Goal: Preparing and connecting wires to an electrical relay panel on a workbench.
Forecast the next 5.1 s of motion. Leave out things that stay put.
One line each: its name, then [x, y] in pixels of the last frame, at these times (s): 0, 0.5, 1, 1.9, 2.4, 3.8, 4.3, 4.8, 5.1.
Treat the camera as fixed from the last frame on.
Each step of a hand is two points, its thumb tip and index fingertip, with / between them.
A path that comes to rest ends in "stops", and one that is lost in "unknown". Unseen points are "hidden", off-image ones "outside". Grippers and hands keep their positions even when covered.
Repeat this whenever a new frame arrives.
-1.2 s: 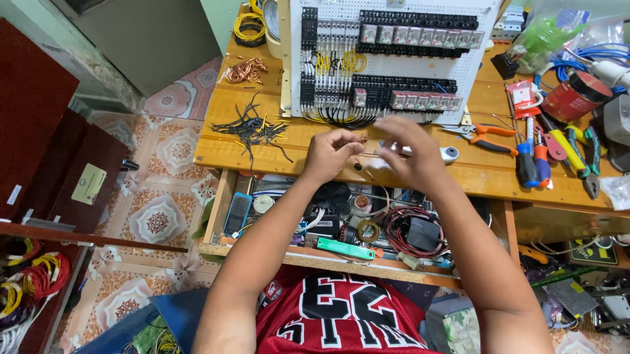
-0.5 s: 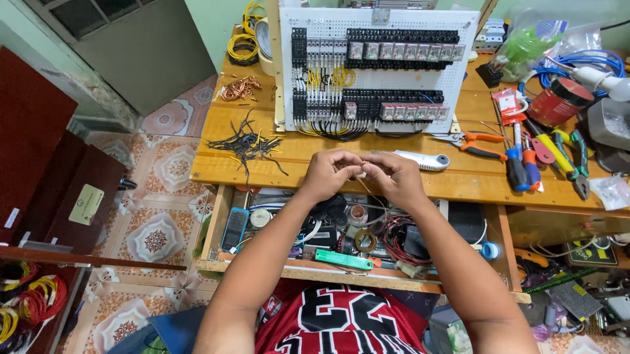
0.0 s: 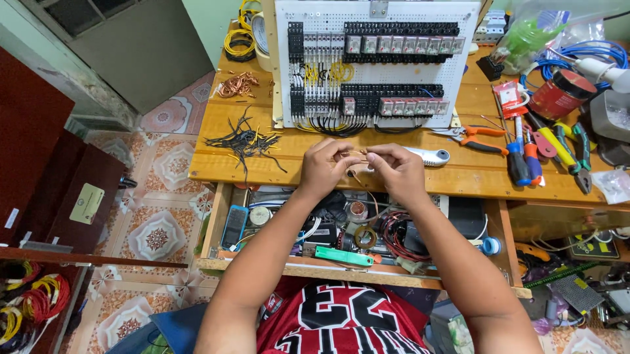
thin bare copper wire: [357, 157] [366, 154] [363, 158] [344, 163] [354, 168] [350, 163] [358, 160] [365, 145] [359, 146]
left hand: [360, 158]/[353, 147] [365, 162]/[362, 148] [359, 156]/[356, 147] [342, 144]/[340, 144] [356, 165]/[355, 164] [349, 160]/[347, 163] [345, 151]/[344, 150] [343, 145]/[351, 148] [340, 144]/[341, 136]
right hand: [369, 154]/[369, 145] [371, 156]/[375, 148] [366, 160]/[365, 148] [351, 179]/[349, 174] [352, 176]/[355, 172] [355, 172]/[355, 169] [376, 163]/[372, 160] [385, 151]/[383, 146] [383, 152]/[380, 148]

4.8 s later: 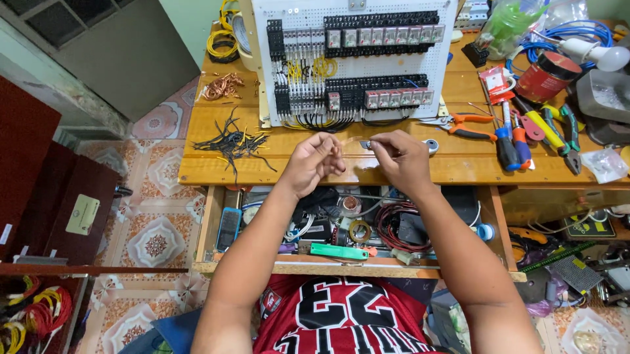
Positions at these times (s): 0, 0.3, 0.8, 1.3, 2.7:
thin bare copper wire: [352, 139] [346, 140] [366, 157] [351, 151] [360, 163]
left hand: [331, 141]/[339, 143] [328, 139]/[329, 132] [356, 170]/[353, 159] [341, 148]/[341, 143] [358, 170]/[356, 163]
right hand: [372, 143]/[370, 138] [371, 145]/[367, 140] [379, 139]/[380, 132] [357, 159]/[359, 155] [369, 152]/[372, 153]

